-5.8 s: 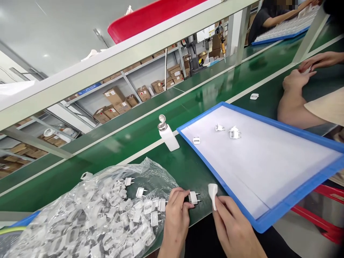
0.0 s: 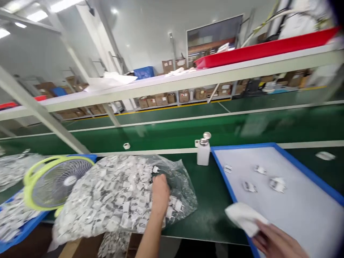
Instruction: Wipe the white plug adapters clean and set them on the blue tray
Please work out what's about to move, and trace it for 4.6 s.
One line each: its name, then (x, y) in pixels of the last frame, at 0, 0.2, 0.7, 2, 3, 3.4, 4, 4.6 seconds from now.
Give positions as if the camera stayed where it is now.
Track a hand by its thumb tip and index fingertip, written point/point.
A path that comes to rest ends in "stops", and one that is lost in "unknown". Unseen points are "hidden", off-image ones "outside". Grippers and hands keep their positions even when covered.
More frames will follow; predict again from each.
white wiping cloth: hidden (232, 212) (237, 205) (212, 204) (224, 223) (230, 219) (229, 223) (235, 220)
white plug adapter: (165, 182) (166, 179) (213, 210) (207, 206) (217, 208) (222, 216) (220, 223) (223, 218)
left hand: (161, 185)/(167, 182) (163, 179)/(168, 177) (215, 212)/(214, 203) (200, 208)/(214, 207) (223, 215)/(220, 208) (228, 224)/(227, 220) (225, 229)/(221, 224) (227, 224)/(222, 211)

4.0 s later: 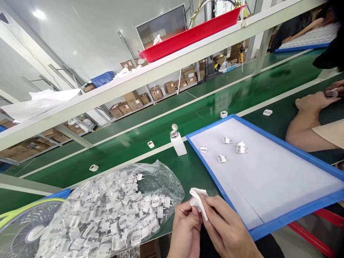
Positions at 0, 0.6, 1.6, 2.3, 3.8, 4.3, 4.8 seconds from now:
white wiping cloth: (199, 201) (205, 195) (208, 193) (206, 184) (195, 196) (195, 194) (192, 195)
white plug adapter: (194, 204) (197, 198) (198, 193) (190, 192) hidden hidden hidden
left hand: (199, 207)/(198, 203) (201, 201)/(198, 191) (203, 196)/(201, 186) (191, 193)/(193, 198) (191, 199)/(190, 198) (190, 202)/(188, 198) (191, 203)/(188, 196)
right hand: (205, 216)/(196, 194) (208, 211)/(195, 211) (209, 203)/(200, 205) (208, 188)/(210, 202) (203, 210)/(194, 206) (203, 210)/(193, 204) (198, 200)/(197, 210)

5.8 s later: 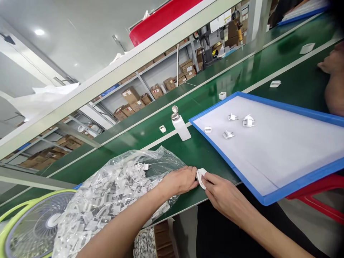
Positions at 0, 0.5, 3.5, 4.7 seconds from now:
white wiping cloth: (202, 177) (212, 189) (240, 153) (203, 170)
white plug adapter: hidden (201, 177) hidden (276, 141)
left hand: (198, 183)/(195, 177) (206, 187)/(196, 179) (216, 184)/(215, 193) (205, 208)/(207, 204)
right hand: (208, 185)/(204, 191) (221, 200)/(212, 188) (243, 151)/(248, 156) (200, 167)/(203, 168)

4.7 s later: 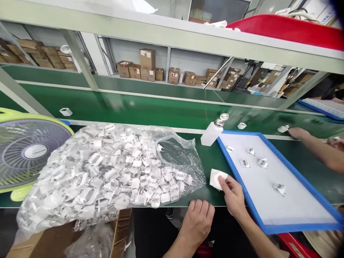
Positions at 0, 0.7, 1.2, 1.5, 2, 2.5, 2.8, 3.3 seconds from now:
white wiping cloth: (218, 179) (240, 172) (238, 139) (241, 140) (239, 144) (237, 144) (235, 144) hidden
white dispenser bottle with metal cap: (212, 133) (212, 133) (212, 129) (220, 135) stops
left hand: (207, 211)/(210, 207) (213, 163)/(218, 161) (217, 133)/(211, 128) (219, 143)/(221, 131) (217, 140)/(225, 127) (215, 138)/(225, 127) stops
right hand: (218, 177)/(216, 177) (245, 172)/(232, 167) (244, 135)/(238, 135) (247, 134)/(240, 133) (249, 136)/(240, 135) unknown

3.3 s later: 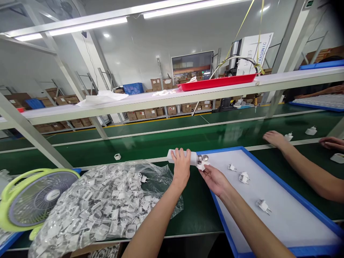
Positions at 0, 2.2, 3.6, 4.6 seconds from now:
white wiping cloth: hidden (210, 207) (189, 213) (193, 210)
white plug adapter: (144, 178) hidden (187, 215) (190, 218)
left hand: (183, 162)/(188, 151) (156, 183)/(153, 177) (182, 220)/(192, 215) (182, 219)/(194, 214)

